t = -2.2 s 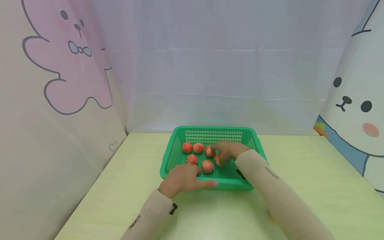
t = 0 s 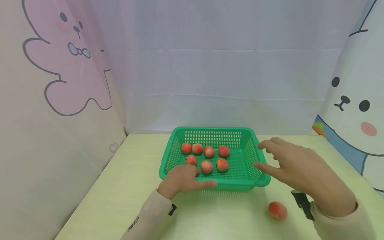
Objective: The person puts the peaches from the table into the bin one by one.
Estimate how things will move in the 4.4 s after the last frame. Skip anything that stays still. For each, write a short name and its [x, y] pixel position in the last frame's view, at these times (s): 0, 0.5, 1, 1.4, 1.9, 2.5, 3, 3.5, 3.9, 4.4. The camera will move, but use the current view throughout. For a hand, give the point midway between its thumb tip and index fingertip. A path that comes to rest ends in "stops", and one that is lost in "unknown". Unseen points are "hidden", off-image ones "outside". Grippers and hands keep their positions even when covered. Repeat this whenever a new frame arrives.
red-orange peach: [278, 211] [278, 211] [278, 211] [278, 211] [282, 208] [287, 179] [251, 137] [226, 134] [227, 144] [234, 159]
right hand: [256, 160] [271, 180] [276, 192] [273, 200] [276, 205] [280, 182] [246, 141] [224, 135] [228, 147] [236, 156]

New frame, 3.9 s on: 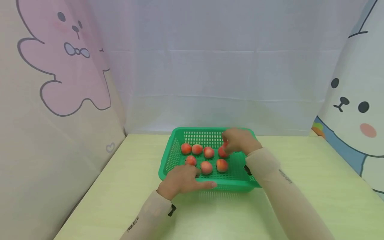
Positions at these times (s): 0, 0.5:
red-orange peach: [227, 145] [234, 160]
right hand: [228, 148] [236, 157]

